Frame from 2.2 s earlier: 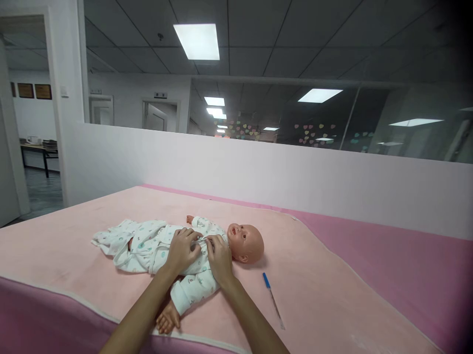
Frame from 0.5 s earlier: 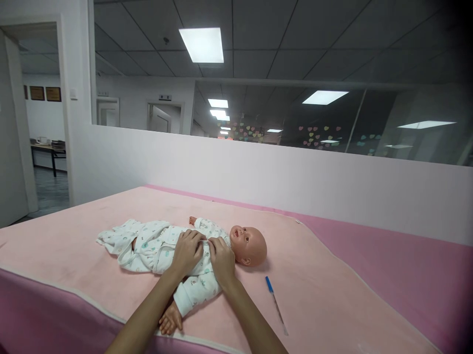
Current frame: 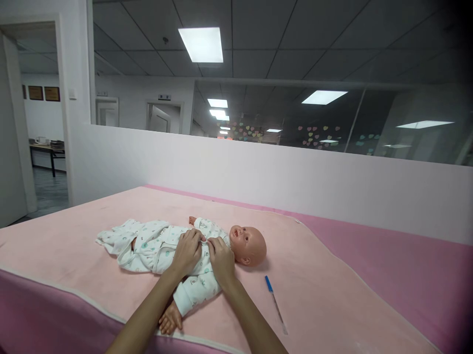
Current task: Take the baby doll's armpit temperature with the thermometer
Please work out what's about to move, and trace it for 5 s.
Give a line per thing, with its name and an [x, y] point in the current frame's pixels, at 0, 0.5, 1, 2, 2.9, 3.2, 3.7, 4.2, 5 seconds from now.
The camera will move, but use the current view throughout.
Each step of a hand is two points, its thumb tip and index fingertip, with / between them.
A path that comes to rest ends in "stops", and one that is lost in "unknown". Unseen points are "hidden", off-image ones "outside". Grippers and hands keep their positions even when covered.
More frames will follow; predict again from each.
left hand: [198, 242]/[205, 243] [198, 242]/[203, 244] [200, 241]/[204, 240] [184, 237]/[184, 243] [181, 244]/[186, 240] [184, 243]/[191, 235] [181, 243]/[188, 237] [183, 243]/[189, 243] [186, 243]/[186, 242]
right hand: [211, 241]/[207, 244] [210, 241]/[207, 244] [213, 241]/[210, 240] [225, 243]/[219, 238] [192, 240]/[189, 242] stops

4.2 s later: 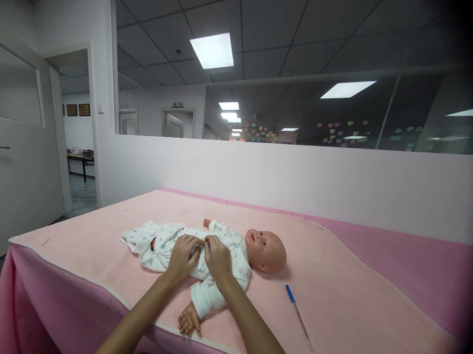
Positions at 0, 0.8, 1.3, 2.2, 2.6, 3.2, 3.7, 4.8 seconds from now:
thermometer with blue tip: [299, 315] [299, 315] [299, 315] [234, 263] [247, 249] [275, 270] [293, 310] [283, 313]
left hand: [199, 246]/[204, 246] [201, 246]/[202, 245] [189, 237]/[189, 231] [215, 262]/[218, 258] [211, 248]/[215, 238] [208, 238]/[212, 239] [209, 238]/[211, 239] [226, 244]/[232, 244]
right hand: [208, 241]/[205, 243] [210, 242]/[206, 243] [247, 274]/[243, 267] [248, 258]/[243, 266] [258, 240]/[263, 249] [295, 260]/[303, 278] [297, 307]/[295, 313] [232, 239]/[226, 235]

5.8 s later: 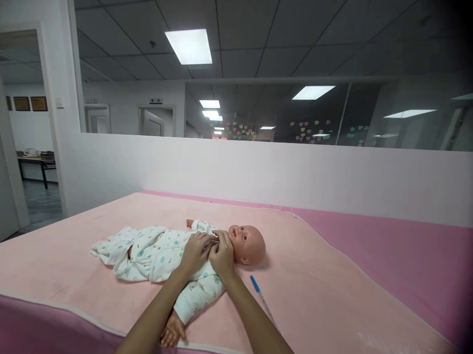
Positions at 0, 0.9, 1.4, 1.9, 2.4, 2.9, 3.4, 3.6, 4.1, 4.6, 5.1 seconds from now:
left hand: [212, 243]/[218, 241] [196, 245]/[200, 245] [197, 243]/[199, 243] [197, 242]/[200, 243] [199, 243]/[201, 243] [191, 242]/[192, 241] [181, 246]/[183, 247] [180, 245]/[181, 246] [180, 247]/[182, 248] [182, 249]/[186, 245] [180, 245]/[182, 245]
right hand: [219, 246]/[211, 233] [213, 246]/[206, 239] [205, 244]/[203, 246] [206, 243]/[203, 243] stops

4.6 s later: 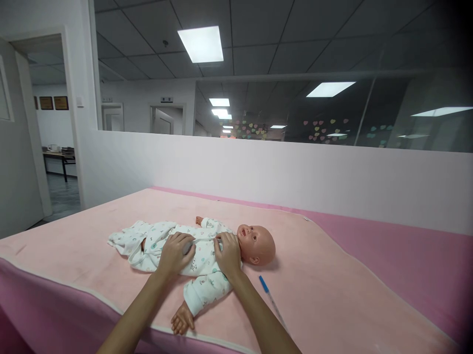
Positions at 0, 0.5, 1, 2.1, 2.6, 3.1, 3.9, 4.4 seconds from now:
thermometer with blue tip: [272, 300] [272, 300] [272, 300] [272, 300] [272, 300] [244, 267] [218, 238] hidden
left hand: [193, 245]/[196, 242] [190, 241]/[192, 241] [191, 243]/[191, 245] [223, 232]/[225, 232] [217, 228]/[219, 234] [214, 224]/[217, 227] [210, 221]/[214, 220] [211, 226]/[215, 224]
right hand: [218, 239]/[215, 242] [218, 239]/[215, 242] [218, 239]/[215, 242] [222, 245]/[217, 247] [260, 272]/[257, 267] unknown

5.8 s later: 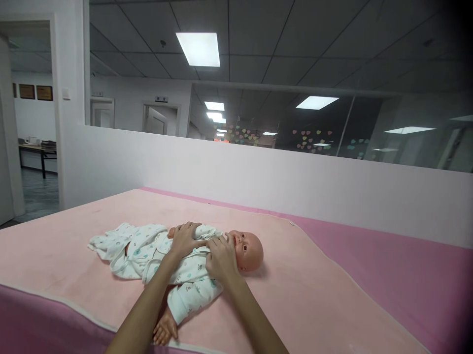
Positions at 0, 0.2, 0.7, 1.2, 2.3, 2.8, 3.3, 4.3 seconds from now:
left hand: [206, 241]/[202, 226] [207, 241]/[202, 226] [204, 236]/[203, 226] [204, 236]/[203, 226] [204, 235]/[203, 226] [204, 236]/[202, 226] [204, 236]/[203, 226] [206, 244]/[208, 235]
right hand: [214, 252]/[208, 249] [241, 236]/[236, 233] [251, 235]/[245, 231] [252, 239]/[243, 236] [250, 236]/[243, 236] [249, 236]/[247, 226] [249, 237]/[247, 225] [250, 235]/[243, 236]

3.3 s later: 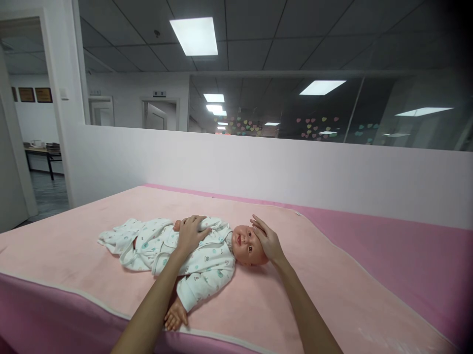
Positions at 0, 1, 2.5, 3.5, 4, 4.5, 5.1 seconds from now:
thermometer with blue tip: hidden hidden [228, 225] [235, 222] [246, 252] [256, 280] [256, 280]
left hand: [209, 228]/[208, 218] [212, 236]/[213, 227] [211, 229]/[213, 220] [219, 236]/[224, 227] [223, 231]/[226, 232] [219, 233]/[227, 232] [216, 231]/[223, 230]
right hand: [254, 227]/[252, 216] [255, 226]/[248, 227] [250, 222]/[242, 229] [253, 226]/[250, 229] unknown

